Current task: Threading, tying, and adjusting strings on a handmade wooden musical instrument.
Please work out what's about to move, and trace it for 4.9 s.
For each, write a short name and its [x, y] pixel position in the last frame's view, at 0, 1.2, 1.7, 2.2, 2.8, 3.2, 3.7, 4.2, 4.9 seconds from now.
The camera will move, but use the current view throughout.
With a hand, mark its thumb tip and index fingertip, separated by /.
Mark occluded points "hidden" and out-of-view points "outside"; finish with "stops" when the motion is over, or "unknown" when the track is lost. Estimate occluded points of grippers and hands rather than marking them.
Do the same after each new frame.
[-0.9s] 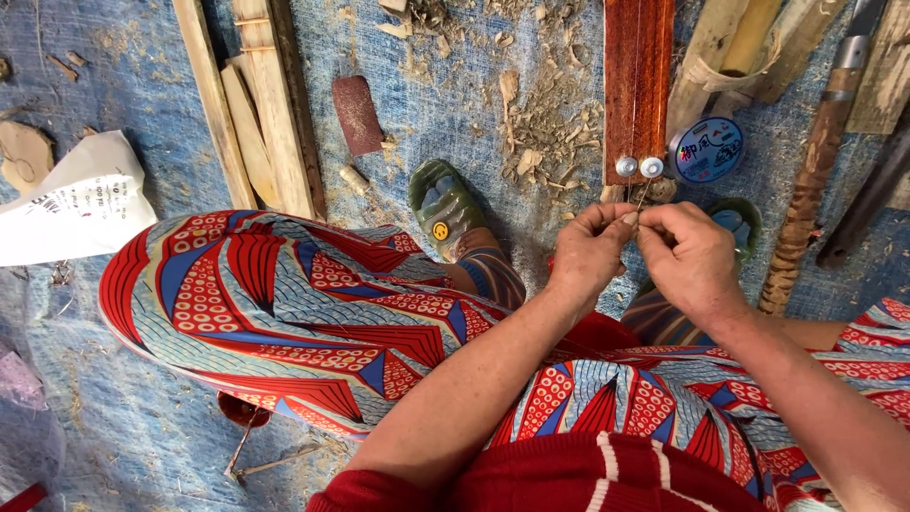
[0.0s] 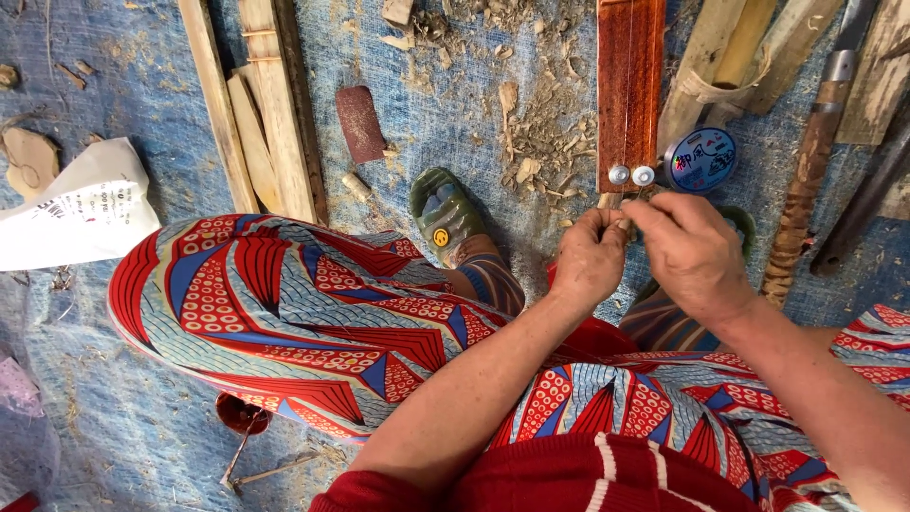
left hand: [621, 225]/[627, 229] [625, 230]/[628, 228] [627, 235]/[628, 232] [615, 219]/[612, 209] [628, 204]/[627, 213] [615, 203]/[618, 221] [617, 205]/[618, 214] [616, 208]/[618, 212] [635, 194]/[633, 200]
right hand: [647, 225]/[629, 204] [638, 216]/[633, 198] [637, 211]/[636, 201] [641, 209]/[642, 202] [643, 210]/[643, 207] [637, 217]/[631, 200] [639, 217]/[635, 202] [640, 216]/[637, 203] [644, 213]/[654, 194]

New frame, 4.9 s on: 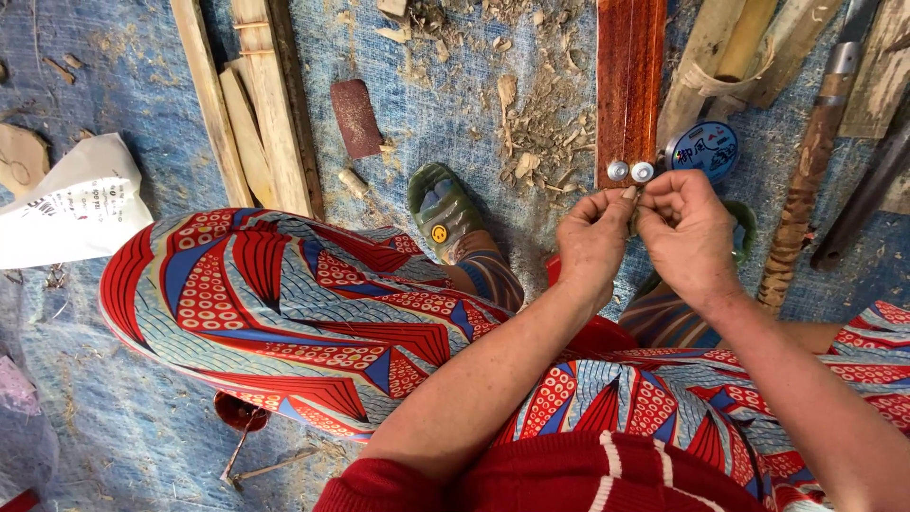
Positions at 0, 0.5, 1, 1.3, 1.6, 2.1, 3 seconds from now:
left hand: [633, 190]/[631, 196] [624, 198]/[628, 204] [617, 201]/[624, 204] [617, 201]/[617, 203] [622, 203]/[621, 198] [605, 193]/[608, 197] [585, 192]/[590, 200]
right hand: [642, 209]/[652, 190] [642, 198]/[666, 184] [637, 200]/[666, 187] [634, 200]/[660, 185] [633, 201]/[654, 186] [636, 207]/[644, 190] [676, 190]/[673, 171]

